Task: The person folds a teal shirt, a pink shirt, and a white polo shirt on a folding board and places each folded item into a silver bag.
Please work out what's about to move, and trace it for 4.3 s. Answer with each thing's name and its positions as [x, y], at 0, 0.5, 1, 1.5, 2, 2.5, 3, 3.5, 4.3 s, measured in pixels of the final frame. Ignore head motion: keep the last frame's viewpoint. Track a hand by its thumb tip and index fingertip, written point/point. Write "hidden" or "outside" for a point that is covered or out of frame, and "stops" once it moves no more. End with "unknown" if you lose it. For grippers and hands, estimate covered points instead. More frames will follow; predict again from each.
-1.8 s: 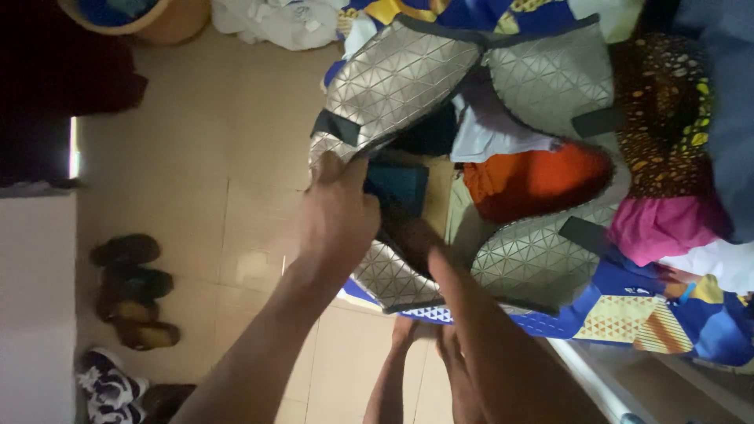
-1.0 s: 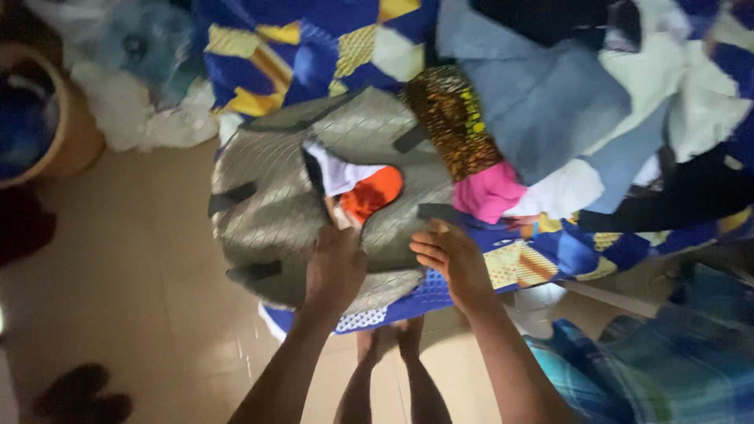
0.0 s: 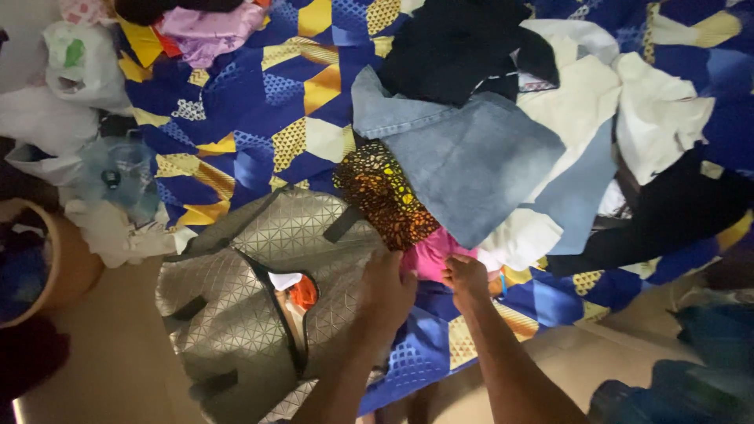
pink shirt: [434, 256] [507, 261] outside outside outside outside outside outside outside
left hand: [410, 275]/[402, 258] [444, 281]/[455, 248] unknown
right hand: [448, 254]/[445, 255] outside unknown

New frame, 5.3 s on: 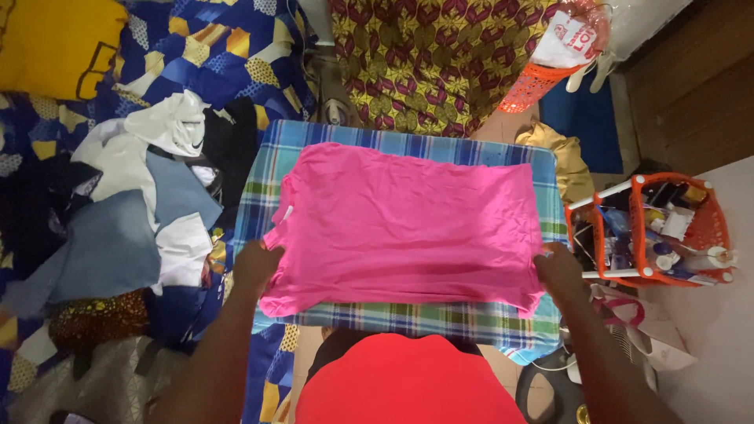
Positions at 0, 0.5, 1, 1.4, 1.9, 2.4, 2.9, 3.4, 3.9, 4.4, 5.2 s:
pink shirt: [406, 232] [402, 234] [401, 234] [404, 223] [402, 216] [410, 215] [406, 205] [394, 206] [389, 261] [397, 269] [404, 226]
left hand: [281, 245]/[265, 243] [281, 269]/[274, 275] [276, 257]/[278, 265] [260, 225]/[258, 228] [261, 233]/[264, 216] [248, 231]/[247, 205] [247, 239]/[243, 198] [214, 206]/[222, 193] [170, 209]/[187, 210] [251, 206]/[251, 202] [293, 235]/[273, 239]
right hand: [534, 255]/[542, 248] [523, 272]/[540, 274] [519, 270]/[511, 275] [544, 233]/[533, 223] [552, 233]/[542, 228] [587, 206]/[573, 201] [564, 224]/[570, 204] [589, 221]/[578, 207] [611, 226]/[595, 213] [553, 225]/[548, 223] [503, 231]/[513, 214]

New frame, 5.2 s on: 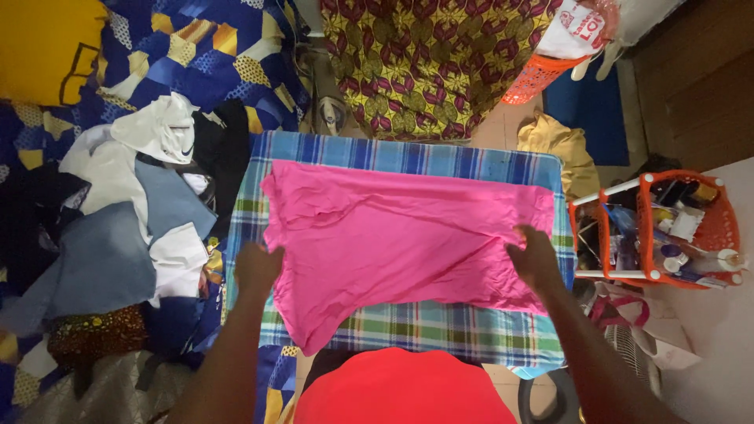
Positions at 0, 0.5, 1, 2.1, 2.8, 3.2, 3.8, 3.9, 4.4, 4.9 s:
pink shirt: [403, 239] [406, 243] [409, 239] [406, 221] [405, 220] [383, 215] [355, 209] [361, 210] [340, 208] [330, 208]
left hand: [284, 248]/[263, 252] [294, 304]/[294, 308] [266, 292]/[264, 283] [275, 249]/[276, 252] [284, 245]/[267, 249] [281, 225]/[268, 216] [306, 217]/[301, 223] [302, 215]/[292, 211] [317, 206]/[326, 206] [323, 227]/[301, 221]
right hand: [507, 245]/[517, 226] [511, 308]/[506, 290] [541, 293]/[537, 288] [539, 258]/[534, 263] [531, 253]/[531, 253] [468, 204]/[470, 187] [400, 227]/[411, 209] [423, 227]/[437, 214] [369, 204]/[374, 195] [352, 224]/[362, 215]

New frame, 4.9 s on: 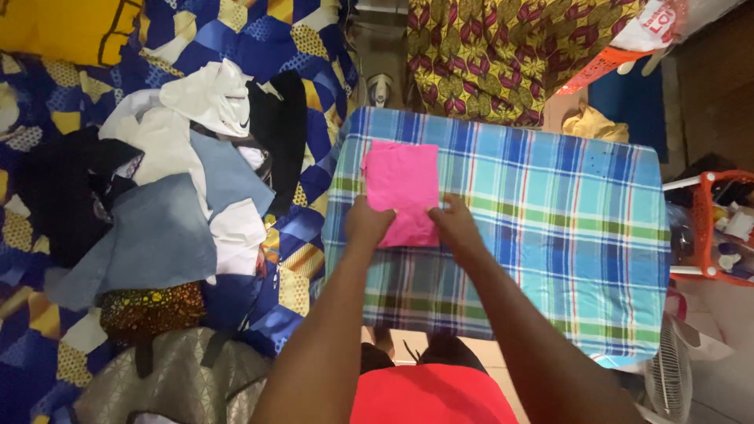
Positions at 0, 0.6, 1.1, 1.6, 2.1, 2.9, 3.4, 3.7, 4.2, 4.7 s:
pink shirt: [402, 192] [371, 305] outside outside outside [181, 412] outside outside outside outside
silver bag: [171, 379] [171, 379] [171, 379] [171, 379] [171, 379] outside outside outside outside outside
left hand: [393, 212]/[368, 205] [367, 344]/[357, 304] outside outside outside outside [171, 393]/[147, 403] [169, 390]/[149, 398] outside outside
right hand: [430, 210]/[435, 200] [388, 267]/[367, 277] outside outside outside outside outside outside outside [141, 378]/[150, 384]

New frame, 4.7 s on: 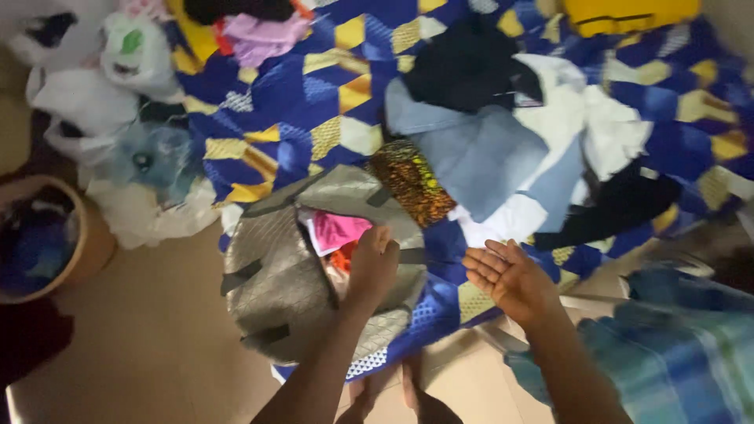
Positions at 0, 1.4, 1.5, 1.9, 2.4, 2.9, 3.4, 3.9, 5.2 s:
white polo shirt with crest: [613, 132] [613, 132] [613, 132] [608, 135] [586, 149] [616, 186] [693, 216] outside outside
left hand: [394, 239]/[390, 227] [502, 186]/[488, 175] [507, 178]/[494, 167] [523, 158]/[509, 147] [580, 152]/[574, 125] outside outside outside outside
right hand: [512, 242]/[484, 243] [536, 169]/[540, 163] [538, 159]/[544, 145] [577, 164]/[579, 166] [633, 133]/[630, 128] [637, 195]/[640, 170] outside outside outside

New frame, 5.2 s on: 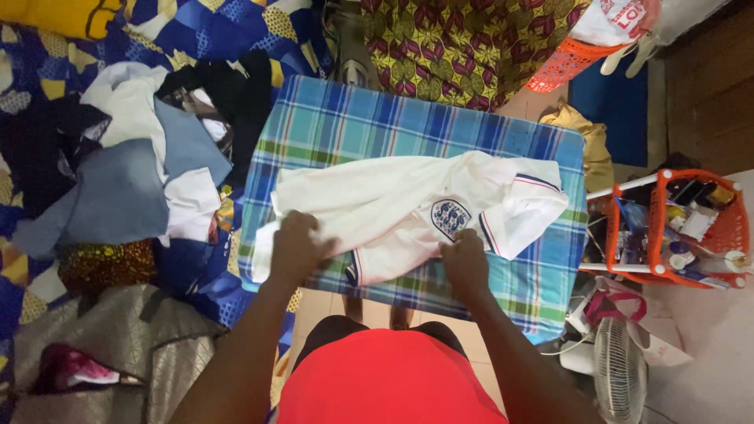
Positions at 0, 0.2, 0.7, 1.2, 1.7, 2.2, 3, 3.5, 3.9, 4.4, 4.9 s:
white polo shirt with crest: [406, 212] [400, 203] [402, 183] [385, 34] [353, 160] [359, 182] [373, 190] [375, 190] [372, 189] [372, 196] [367, 187]
left hand: [334, 244]/[315, 230] [323, 232]/[315, 226] [316, 216]/[313, 190] outside [229, 207]/[245, 177] [261, 236]/[245, 220] [239, 235]/[247, 221] [233, 221]/[227, 231] [210, 208]/[206, 196] [237, 269]/[245, 259] [199, 225]/[212, 215]
right hand: [447, 243]/[458, 239] [440, 251]/[445, 234] [547, 207]/[549, 198] [683, 13]/outside [493, 221]/[501, 206] [517, 248]/[521, 242] [527, 252]/[524, 249] [535, 235]/[524, 230] [543, 239]/[550, 229] [535, 250]/[550, 247] [564, 237]/[567, 229]

